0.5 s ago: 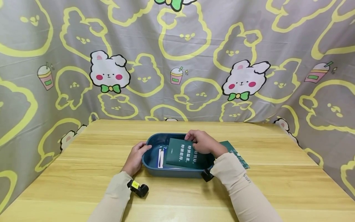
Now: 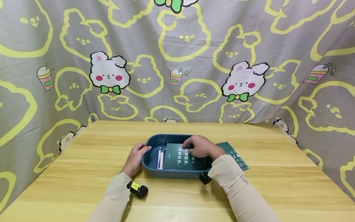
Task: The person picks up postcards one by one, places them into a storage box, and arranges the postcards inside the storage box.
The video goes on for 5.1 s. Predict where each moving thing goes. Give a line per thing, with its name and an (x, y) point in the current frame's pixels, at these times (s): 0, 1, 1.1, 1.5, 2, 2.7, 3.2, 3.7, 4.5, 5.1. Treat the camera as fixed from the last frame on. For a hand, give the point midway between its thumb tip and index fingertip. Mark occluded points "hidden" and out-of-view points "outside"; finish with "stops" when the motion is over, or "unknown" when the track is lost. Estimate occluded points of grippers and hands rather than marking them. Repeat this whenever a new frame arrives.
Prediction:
green postcard with handwritten-style text: (231, 156) (231, 156) (231, 156) (231, 156) (231, 156) (229, 157) (229, 150) (226, 144) (221, 135) (213, 137)
right hand: (186, 151) (188, 143) (192, 139) (203, 135) unknown

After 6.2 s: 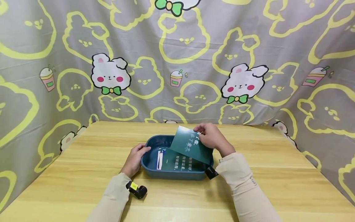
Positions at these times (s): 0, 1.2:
green postcard with handwritten-style text: (192, 145) (184, 155)
right hand: (198, 134) (189, 146)

